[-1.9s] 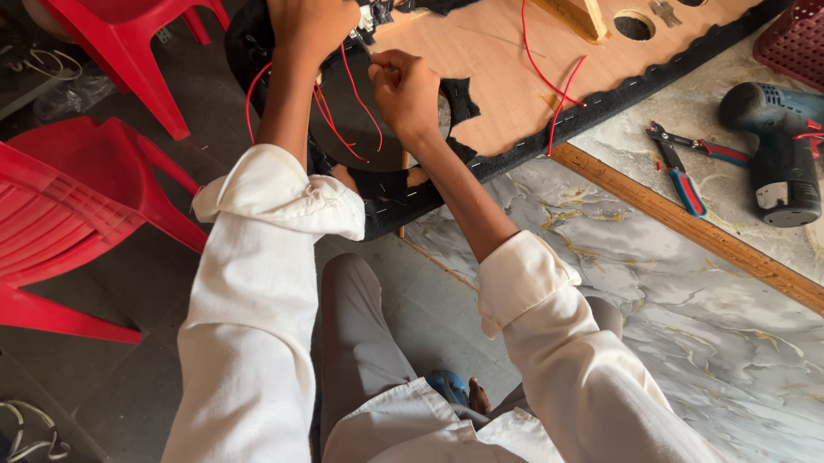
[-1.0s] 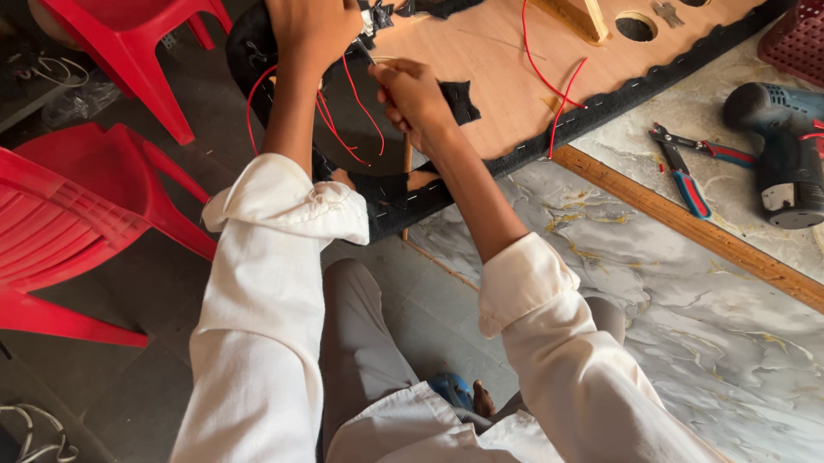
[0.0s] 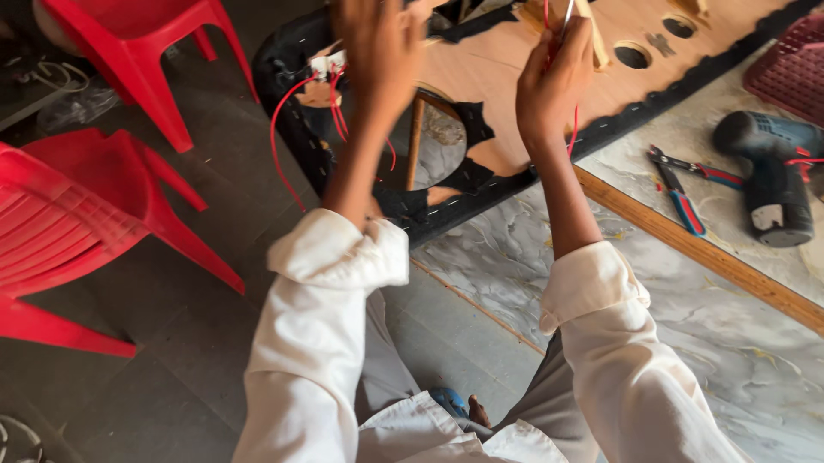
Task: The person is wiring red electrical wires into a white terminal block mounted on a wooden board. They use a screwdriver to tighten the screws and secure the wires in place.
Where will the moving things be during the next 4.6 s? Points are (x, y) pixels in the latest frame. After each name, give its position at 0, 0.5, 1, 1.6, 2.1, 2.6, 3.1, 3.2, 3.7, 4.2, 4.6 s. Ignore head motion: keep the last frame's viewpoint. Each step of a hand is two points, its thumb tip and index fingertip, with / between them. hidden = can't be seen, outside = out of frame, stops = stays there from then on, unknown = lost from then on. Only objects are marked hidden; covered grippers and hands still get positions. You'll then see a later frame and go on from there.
red-handled screwdriver: (563, 28) (440, 79) (467, 64) stops
long red wire: (547, 15) (423, 86) (391, 158) (386, 177) (372, 66) (399, 163) (399, 170) (399, 169) (402, 167) (404, 165) (394, 159)
left hand: (416, 14)/outside (412, 34)/(424, 27) (366, 73)/(373, 86) (375, 77)/(377, 91) (374, 80)/(369, 80) (381, 74)/(372, 52) (380, 65)/(371, 50) (378, 68)/(367, 49) (380, 76)/(374, 55) (381, 61)/(380, 43) (372, 43)/(375, 32)
right hand: (546, 37)/(553, 39) (436, 100)/(434, 98) (457, 80)/(454, 80) stops

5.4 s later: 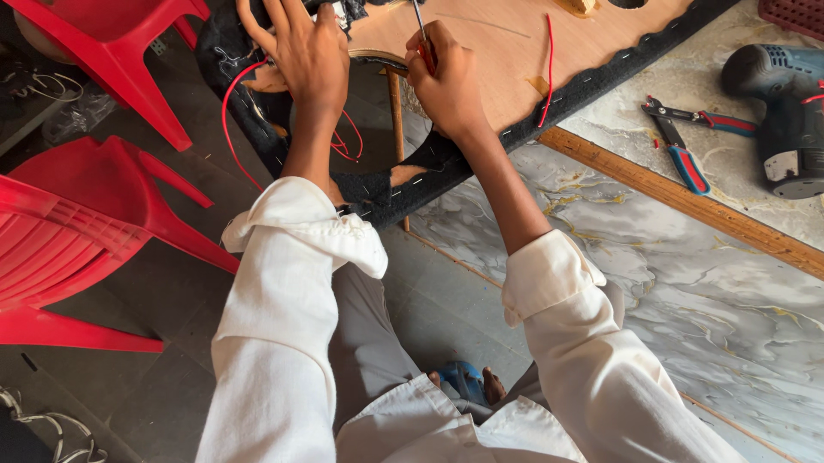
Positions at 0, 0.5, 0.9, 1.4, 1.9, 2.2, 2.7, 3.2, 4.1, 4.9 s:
red-handled screwdriver: (424, 39) (418, 38) (420, 30) (406, 40) (430, 34) (430, 35) (427, 37) (423, 36) (417, 38) (432, 33)
long red wire: (352, 126) (349, 126) (349, 136) (385, 66) (384, 58) (372, 54) (381, 55) (376, 60) (387, 65) (357, 141)
left hand: (320, 18)/outside (322, 21)/(320, 28) (349, 29)/(342, 26) (383, 62)/(380, 62) (384, 57)/(377, 60) (384, 51)/(374, 53) (389, 51)/(378, 54) (386, 57)/(375, 62) (385, 60)/(374, 72) (337, 44)/(330, 49)
right hand: (414, 51)/(413, 50) (410, 54)/(411, 52) (408, 51)/(408, 50) (396, 63)/(402, 58) (401, 54)/(407, 54) (404, 57)/(409, 51) (402, 52)/(405, 60) (403, 62)/(405, 57) (397, 65)/(402, 63) (415, 51)/(422, 37)

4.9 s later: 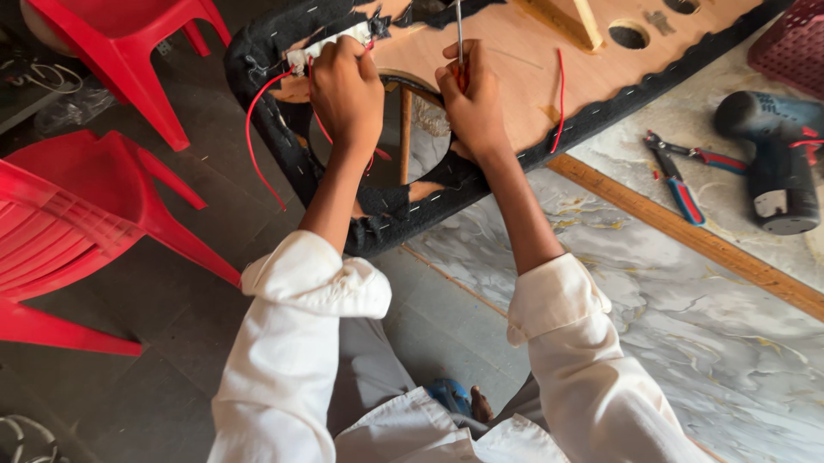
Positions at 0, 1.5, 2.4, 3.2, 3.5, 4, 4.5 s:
red-handled screwdriver: (461, 54) (428, 68) (398, 64) (397, 62) (397, 65) (399, 64) (393, 69)
left hand: (368, 55)/(361, 60) (355, 33)/(351, 33) (357, 38)/(350, 30) (361, 41)/(352, 36) (358, 35)/(352, 37) stops
right hand: (442, 70)/(450, 57) (425, 81)/(439, 62) (399, 76)/(402, 56) (402, 77)/(400, 55) (396, 71)/(413, 65) (398, 73)/(408, 58) (401, 86)/(410, 63)

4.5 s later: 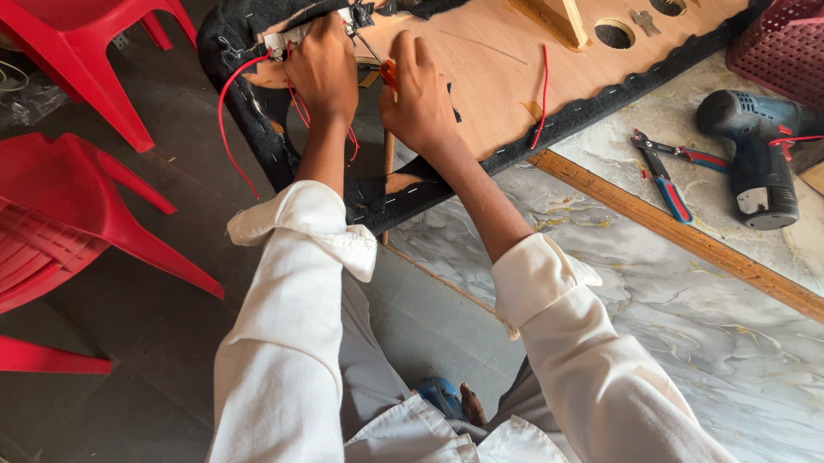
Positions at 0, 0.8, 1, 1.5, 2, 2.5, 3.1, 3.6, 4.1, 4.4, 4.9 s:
red-handled screwdriver: (381, 64) (377, 66) (380, 62) (382, 62) (382, 62) (377, 61) (380, 59) (379, 59) (378, 52) (372, 60) (376, 48)
long red wire: (354, 139) (353, 141) (351, 141) (351, 141) (352, 141) (354, 142) (354, 137) (353, 137) (348, 118) stops
left hand: (336, 28)/(336, 34) (336, 28)/(333, 32) (335, 28)/(334, 33) (346, 26)/(334, 30) (345, 25)/(334, 30) (345, 27)/(334, 28) (342, 28)/(335, 22) (343, 21)/(333, 12) unknown
right hand: (390, 82)/(399, 59) (386, 84)/(392, 53) (390, 85)/(399, 56) (392, 81)/(401, 59) (393, 84)/(402, 59) (385, 84)/(392, 55) (383, 70)/(395, 58) (386, 69)/(393, 57) (390, 68)/(391, 56) (373, 72)/(379, 75) (384, 64)/(384, 53)

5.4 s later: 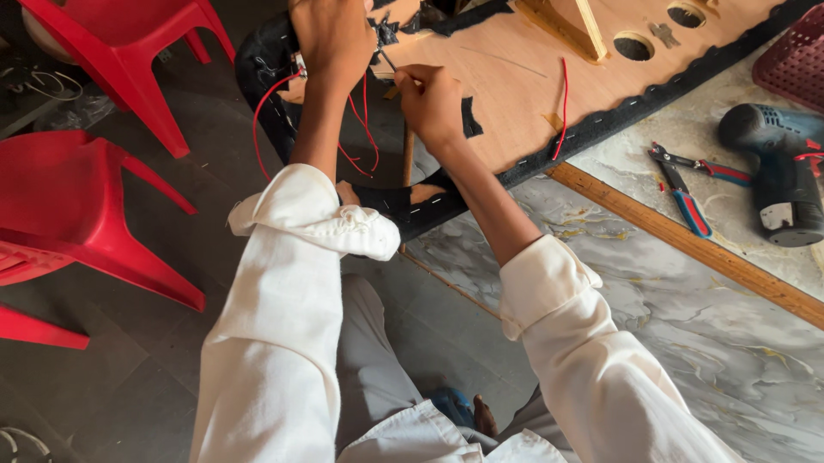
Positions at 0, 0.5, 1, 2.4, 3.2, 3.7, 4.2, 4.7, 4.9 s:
red-handled screwdriver: (395, 71) (397, 69) (399, 87) (403, 84) (516, 66) (563, 71) (527, 64) (509, 65) (508, 67)
long red wire: (369, 132) (369, 132) (369, 132) (403, 149) (437, 141) (459, 48) (466, 57) (447, 55) (430, 57)
bunch of red wires: (355, 116) (355, 116) (355, 116) (357, 110) (378, 108) (427, 44) (445, 55) (417, 58) (402, 67)
left hand: (359, 11)/(359, 2) (363, 0)/outside (335, 20)/outside (373, 106)/(347, 98) (390, 89)/(412, 109) (463, 42)/(474, 49) (476, 56)/(498, 77) (467, 51)/(486, 77) (461, 52)/(454, 80)
right hand: (399, 72)/(397, 71) (404, 72)/(394, 82) (403, 99)/(402, 104) (389, 107)/(395, 114) (487, 63)/(481, 57) (537, 60)/(538, 50) (498, 66)/(498, 57) (482, 68)/(485, 62) (475, 69)/(481, 71)

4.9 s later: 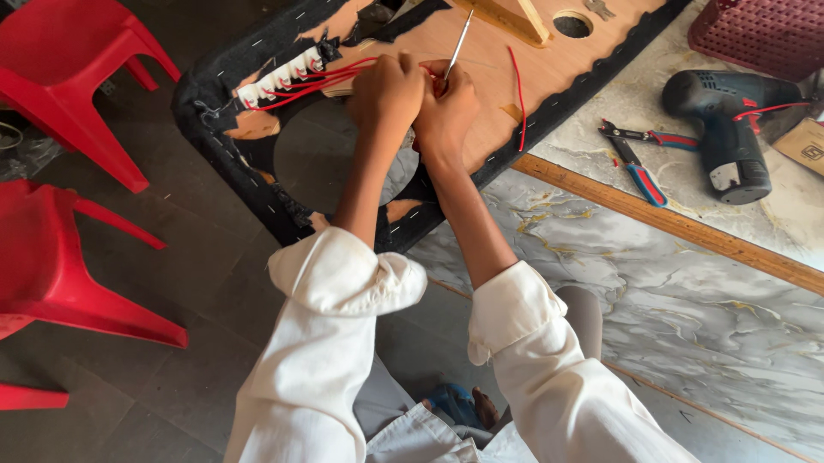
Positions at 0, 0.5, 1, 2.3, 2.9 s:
red-handled screwdriver: (453, 62) (467, 71) (505, 75) (608, 101) (581, 121)
long red wire: (375, 60) (363, 76) (362, 82) (353, 96) (374, 95)
bunch of red wires: (345, 75) (347, 91) (346, 97) (343, 114) (346, 109)
left hand: (405, 52)/(404, 80) (412, 81)/(412, 80) (408, 88)/(417, 81) (418, 71)/(415, 73) (513, 142)/(518, 103)
right hand: (421, 68)/(428, 69) (444, 75)/(446, 73) (480, 68)/(488, 66) (588, 110)/(616, 94) (569, 135)/(583, 119)

